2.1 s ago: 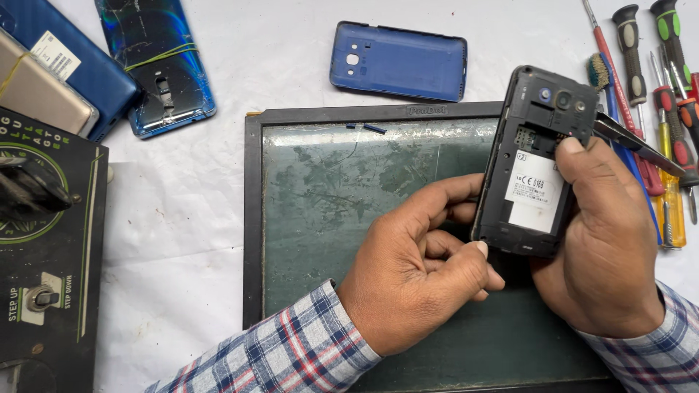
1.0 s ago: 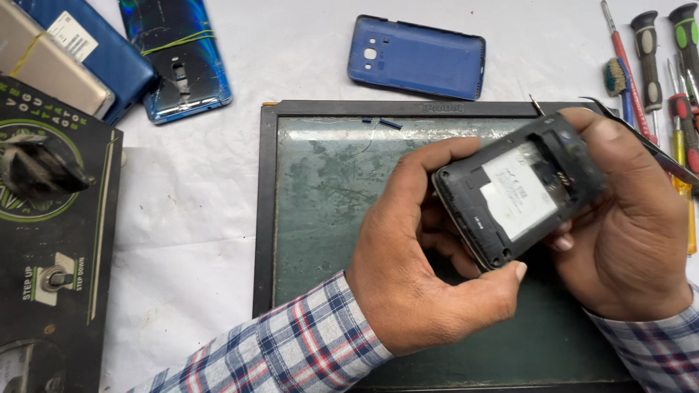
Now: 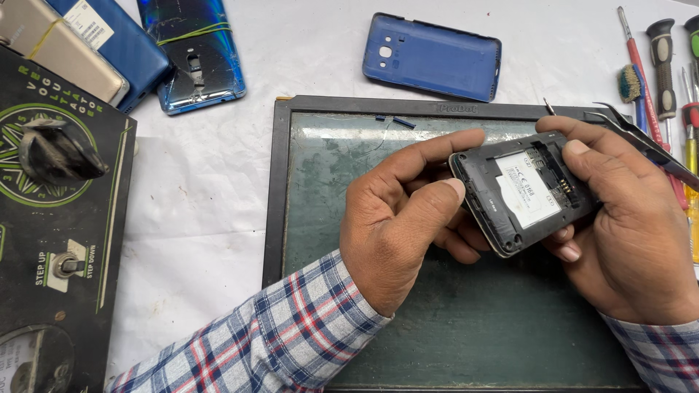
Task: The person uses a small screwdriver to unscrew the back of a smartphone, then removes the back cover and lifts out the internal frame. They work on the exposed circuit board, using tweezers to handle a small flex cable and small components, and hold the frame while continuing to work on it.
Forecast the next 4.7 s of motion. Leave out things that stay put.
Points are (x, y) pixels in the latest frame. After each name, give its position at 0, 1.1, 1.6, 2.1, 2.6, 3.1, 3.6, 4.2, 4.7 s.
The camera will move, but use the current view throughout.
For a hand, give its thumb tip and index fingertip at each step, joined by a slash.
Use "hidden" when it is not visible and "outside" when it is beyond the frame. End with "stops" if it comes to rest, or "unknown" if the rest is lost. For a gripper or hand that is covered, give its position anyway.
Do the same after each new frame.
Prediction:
smartphone body with circuit board: (525, 192) (531, 197) (527, 194) (530, 195) (529, 269) (523, 246) (526, 249) stops
black internal phone frame: (532, 189) (536, 193) (534, 191) (535, 191) (539, 264) (539, 247) (546, 245) (549, 246) (556, 239)
left hand: (451, 186)/(474, 138) (457, 184)/(488, 145) (459, 188)/(485, 147) (458, 185)/(487, 147) (512, 212)/(536, 259) (569, 295)/(504, 211) (585, 288)/(515, 200) (580, 284)/(524, 213) (583, 288)/(510, 197)
right hand: (583, 145)/(542, 131) (588, 146)/(544, 131) (585, 146)/(545, 130) (592, 143)/(552, 127) (615, 168)/(562, 167) (562, 192)/(531, 138) (558, 224)/(539, 157) (565, 228)/(545, 163) (566, 240)/(550, 155)

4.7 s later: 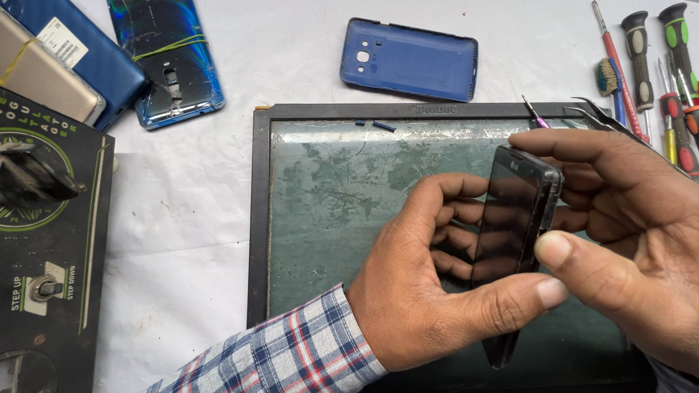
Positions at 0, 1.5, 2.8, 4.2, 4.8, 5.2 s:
smartphone body with circuit board: (511, 249) (495, 251) (481, 255) stops
black internal phone frame: (537, 235) (525, 248) (473, 250) (569, 99) (557, 118) (552, 119)
left hand: (555, 285)/(491, 194) (540, 269)/(494, 197) (415, 199)/(379, 135) (413, 194)/(384, 150) (375, 160)/(376, 129) (379, 143)/(377, 128)
right hand: (548, 235)/(530, 150) (538, 225)/(521, 157) (497, 305)/(500, 210) (622, 80)/(610, 94) (582, 107)/(592, 108) (574, 108)/(586, 108)

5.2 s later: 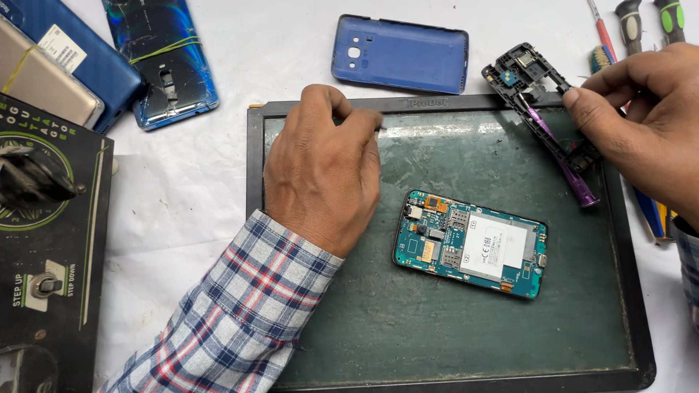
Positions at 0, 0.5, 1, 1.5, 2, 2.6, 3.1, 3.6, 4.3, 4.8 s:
long blue side button: hidden hidden hidden (488, 235) (485, 237) (507, 237) (497, 241) stops
left hand: (373, 136)/(371, 121) (378, 141)/(371, 139) (388, 154)/(387, 154) (480, 232)/(467, 199) (460, 190)/(449, 169) (474, 192)/(449, 178) (469, 196)/(446, 186) (474, 193)/(452, 180) (472, 195)/(450, 182) (479, 196)/(455, 183)
right hand: (571, 96)/(584, 95) (543, 128)/(558, 111) (496, 216)/(503, 178) (499, 230)/(506, 201) (509, 228)/(521, 217) (536, 218)/(540, 229) (518, 220)/(527, 228) (524, 216)/(532, 226) (517, 222)/(528, 230) (518, 222)/(531, 232)

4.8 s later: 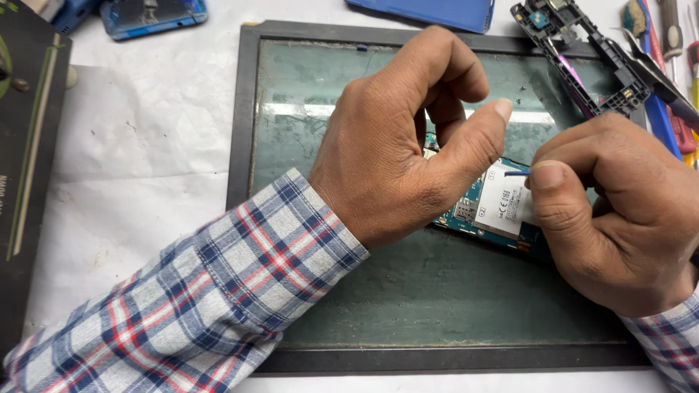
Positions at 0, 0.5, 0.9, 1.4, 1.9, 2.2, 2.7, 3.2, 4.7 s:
long blue side button: (517, 174) (515, 174) (514, 178) (517, 163) (514, 168) (512, 151) (517, 135) (521, 135) (524, 146)
left hand: (503, 115)/(475, 104) (505, 114)/(476, 100) (509, 114)/(474, 105) (500, 166)/(490, 148) (493, 175)/(480, 173) (462, 105)/(454, 93) (318, 45)/(327, 22) (358, 59)/(348, 63) (522, 176)/(498, 184)
right hand: (537, 166)/(549, 181) (534, 172)/(545, 184) (535, 173)/(545, 187) (519, 172)/(536, 160) (519, 184)/(539, 161) (526, 168)/(545, 155) (534, 145)/(545, 137) (538, 143)/(547, 134) (527, 193)/(554, 171)

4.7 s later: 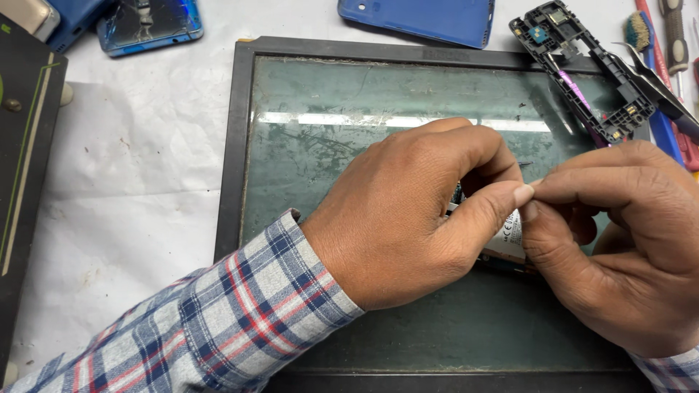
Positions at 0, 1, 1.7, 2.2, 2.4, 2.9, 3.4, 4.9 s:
smartphone body with circuit board: (505, 226) (491, 205) (490, 205) (490, 204) (490, 205) (491, 204) (491, 205) (512, 203)
left hand: (517, 198)/(494, 203) (433, 237)/(465, 150) (432, 234)/(462, 152) (449, 239)/(459, 158) (449, 239)/(459, 157) (428, 235)/(460, 159) (437, 242)/(458, 160) (477, 241)/(471, 240)
right hand: (525, 210)/(552, 189) (488, 271)/(487, 239) (488, 274)/(483, 243) (486, 272)/(483, 245) (486, 272)/(483, 242) (484, 272)/(481, 241) (493, 270)/(483, 241) (529, 244)/(536, 219)

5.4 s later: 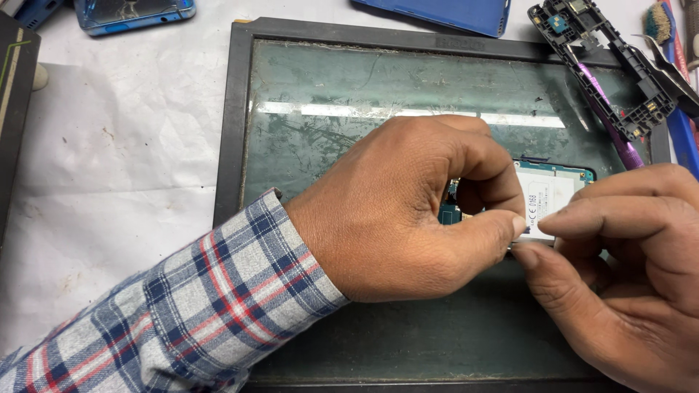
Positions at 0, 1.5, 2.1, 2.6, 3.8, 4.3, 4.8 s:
smartphone body with circuit board: (526, 202) (510, 199) stops
left hand: (508, 232)/(495, 238) (443, 212)/(466, 152) (457, 220)/(473, 153) (441, 222)/(469, 150) (450, 232)/(467, 157) (453, 232)/(465, 157) (456, 229)/(467, 158)
right hand: (531, 253)/(565, 212) (495, 269)/(493, 238) (497, 264)/(493, 238) (499, 265)/(489, 239) (509, 249)/(502, 224) (511, 250)/(503, 228) (524, 241)/(523, 219)

